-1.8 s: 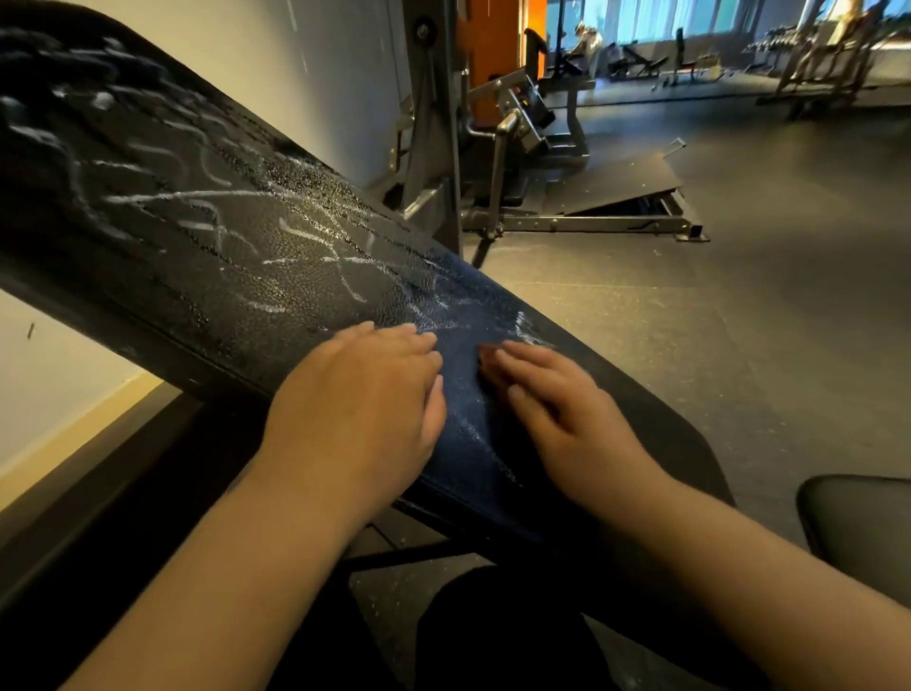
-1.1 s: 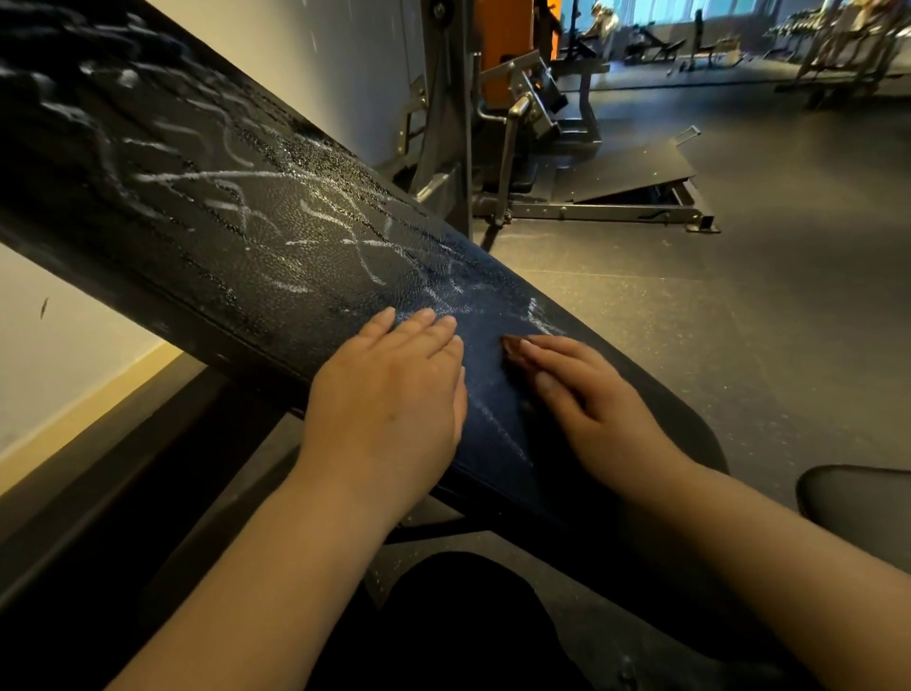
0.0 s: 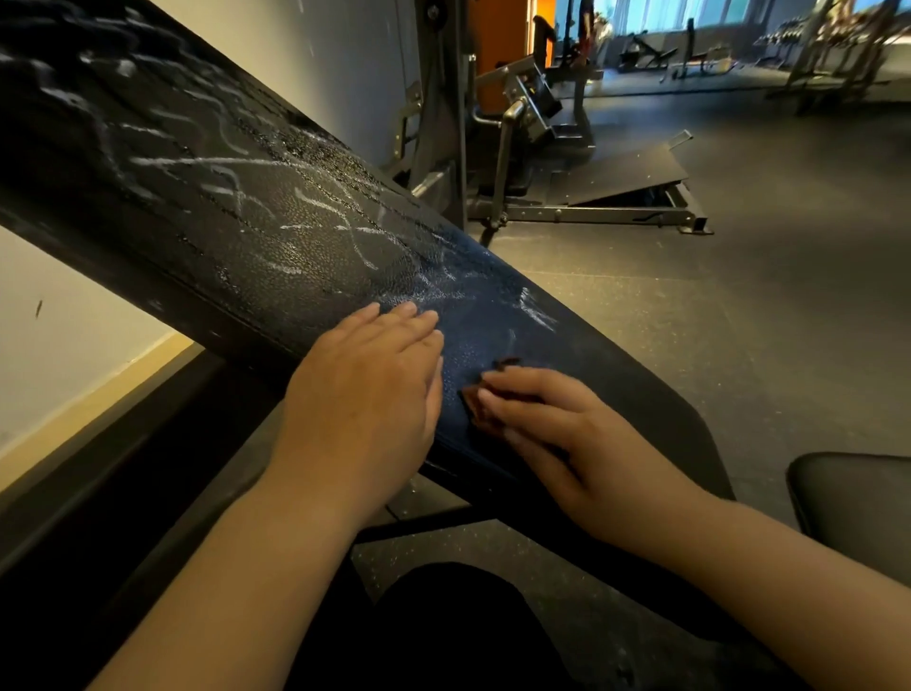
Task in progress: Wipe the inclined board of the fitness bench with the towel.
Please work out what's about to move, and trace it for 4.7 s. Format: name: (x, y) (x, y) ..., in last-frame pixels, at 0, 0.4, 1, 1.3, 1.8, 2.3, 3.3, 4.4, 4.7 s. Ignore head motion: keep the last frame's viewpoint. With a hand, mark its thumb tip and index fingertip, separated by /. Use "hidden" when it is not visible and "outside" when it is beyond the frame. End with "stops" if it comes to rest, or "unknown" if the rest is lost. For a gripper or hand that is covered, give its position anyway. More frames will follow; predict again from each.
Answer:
small reddish-brown towel: (480, 402) (492, 414) (503, 342) (515, 326) (517, 325) (518, 366) (543, 318) (520, 297) (509, 300)
left hand: (434, 362)/(436, 339) (430, 362)/(430, 343) (486, 392)/(471, 355) (511, 377)/(501, 319) (507, 349)/(500, 289) (511, 352)/(507, 290) (512, 353)/(507, 290) (506, 356)/(496, 298) (508, 354)/(499, 291)
right hand: (510, 432)/(477, 392) (527, 439)/(497, 404) (525, 371)/(507, 332) (538, 350)/(518, 315) (536, 351)/(516, 318) (529, 389)/(502, 349) (558, 337)/(541, 302) (543, 323)/(525, 291) (536, 326)/(513, 288)

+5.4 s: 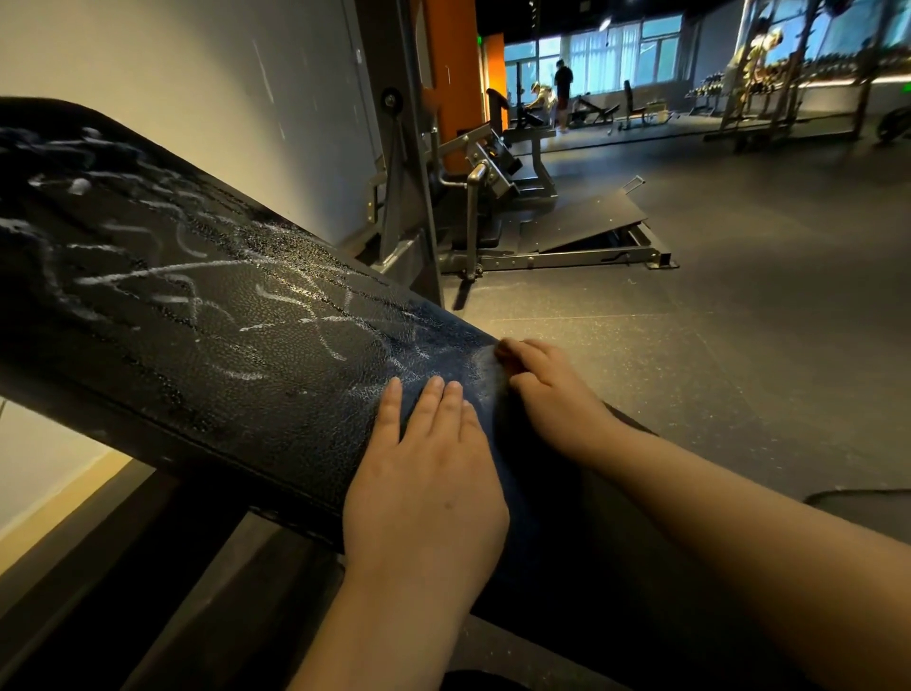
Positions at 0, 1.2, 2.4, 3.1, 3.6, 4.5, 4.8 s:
small reddish-brown towel: (505, 359) (490, 351) (511, 355) (434, 354) (472, 345) (448, 337) (409, 373)
left hand: (488, 438)/(473, 369) (491, 435)/(472, 368) (399, 437)/(407, 412) (398, 422)/(393, 388) (410, 400)/(413, 346) (351, 389)/(360, 356) (350, 412)/(354, 375)
right hand: (514, 376)/(502, 339) (487, 351)/(490, 321) (492, 356)/(495, 330) (447, 395)/(426, 357) (467, 357)/(457, 330) (441, 346)/(435, 314) (418, 397)/(386, 360)

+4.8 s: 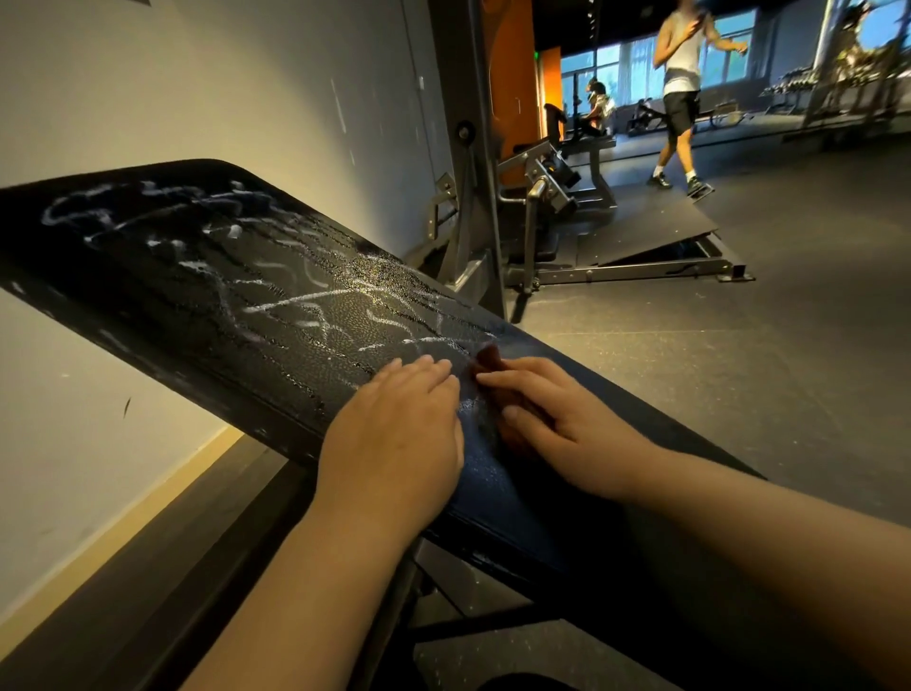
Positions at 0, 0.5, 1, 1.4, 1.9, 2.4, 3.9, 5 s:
small reddish-brown towel: (497, 390) (521, 369) (514, 357) (536, 345) (495, 342) (477, 361) (517, 404) (495, 426)
left hand: (447, 423)/(448, 390) (456, 399)/(457, 368) (478, 403)/(466, 345) (477, 401)/(469, 342) (473, 401)/(464, 345) (470, 403)/(460, 346) (435, 466)/(434, 427) (487, 430)/(471, 403)
right hand: (505, 412)/(476, 377) (521, 385)/(505, 351) (508, 349)/(506, 325) (527, 342)/(516, 335) (487, 335)/(484, 308) (485, 372)/(465, 332) (525, 418)/(498, 376) (526, 402)/(502, 362)

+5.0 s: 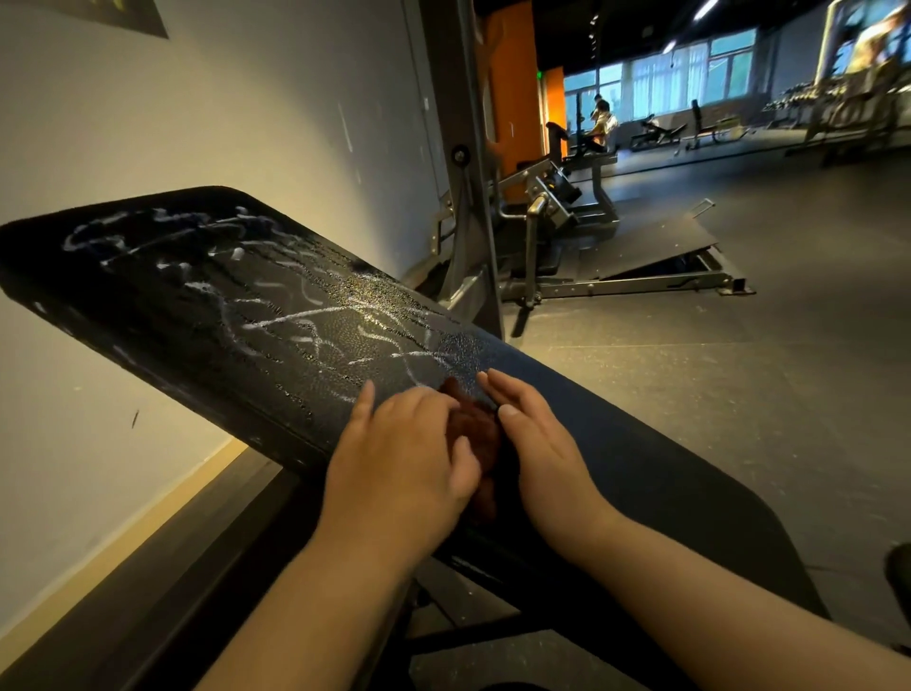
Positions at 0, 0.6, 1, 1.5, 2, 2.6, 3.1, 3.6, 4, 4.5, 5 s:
small reddish-brown towel: (474, 435) (386, 364) (393, 382) (348, 363) (396, 364) (426, 381) (420, 374) (407, 392) (403, 382) (405, 398) (407, 403)
left hand: (464, 438)/(453, 412) (383, 377)/(376, 364) (380, 398)/(376, 386) (337, 371)/(330, 359) (411, 393)/(395, 367) (454, 425)/(438, 365) (388, 445)/(404, 407) (358, 415)/(379, 397) (367, 409)/(379, 391) (361, 385)/(382, 354) (354, 394)/(369, 350)
right hand: (503, 412)/(483, 374) (506, 402)/(493, 365) (506, 407)/(486, 373) (493, 415)/(474, 383) (489, 415)/(472, 383) (473, 431)/(450, 385) (425, 376)/(416, 335) (404, 398)/(398, 356) (399, 390)/(396, 347) (396, 412)/(387, 358) (401, 422)/(381, 369)

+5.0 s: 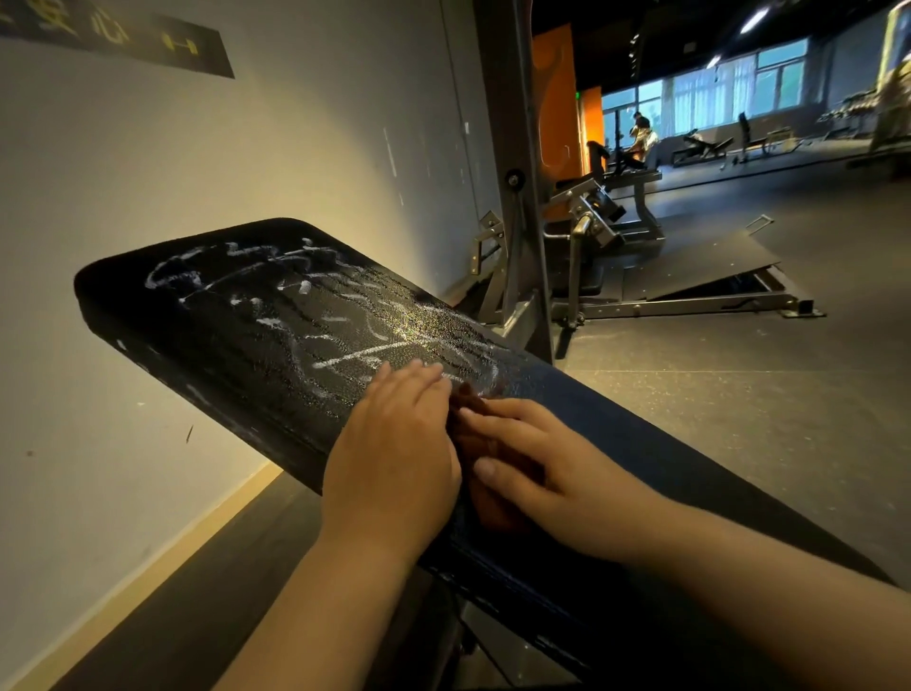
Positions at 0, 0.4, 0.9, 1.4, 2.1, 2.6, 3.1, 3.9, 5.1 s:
small reddish-brown towel: (483, 453) (486, 441) (496, 392) (511, 379) (483, 409) (526, 392) (535, 373) (493, 394) (479, 479)
left hand: (424, 440)/(438, 391) (429, 433)/(442, 398) (417, 418)/(448, 376) (415, 417)/(437, 384) (426, 390)/(445, 349) (432, 392)/(446, 354) (437, 392)/(449, 353) (437, 397)/(448, 357) (438, 451)/(443, 415)
right hand: (478, 475)/(454, 414) (485, 461)/(461, 405) (498, 405)/(489, 362) (504, 380)/(506, 345) (483, 423)/(462, 382) (526, 397)/(510, 364) (524, 367)/(524, 348) (488, 402)/(478, 356) (481, 504)/(452, 441)

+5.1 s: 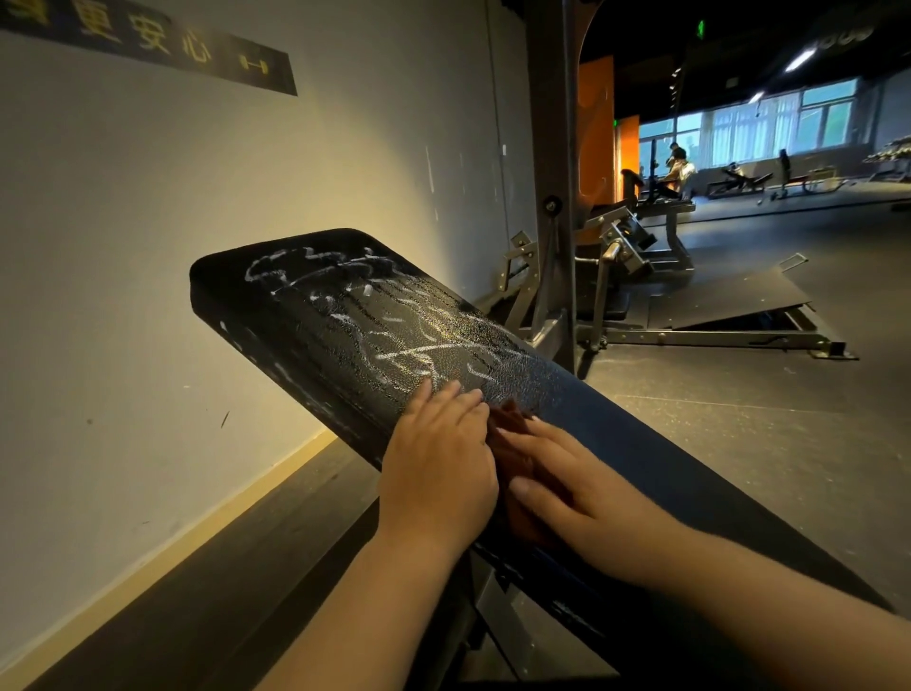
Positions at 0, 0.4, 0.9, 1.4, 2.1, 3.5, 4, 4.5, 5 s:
small reddish-brown towel: (514, 463) (524, 479) (559, 502) (617, 475) (567, 518) (575, 483) (563, 443) (538, 438) (500, 440)
left hand: (480, 436)/(482, 410) (482, 451)/(484, 419) (488, 462)/(488, 427) (494, 475)/(494, 437) (500, 481)/(501, 442) (514, 522)/(519, 479) (489, 492)/(506, 453) (475, 462)/(487, 425) (526, 447)/(487, 393)
right hand: (514, 484)/(492, 429) (521, 504)/(502, 444) (564, 525)/(537, 471) (613, 486)/(596, 451) (566, 540)/(547, 478) (577, 494)/(559, 447) (552, 449)/(548, 409) (529, 451)/(528, 407) (519, 399)/(479, 407)

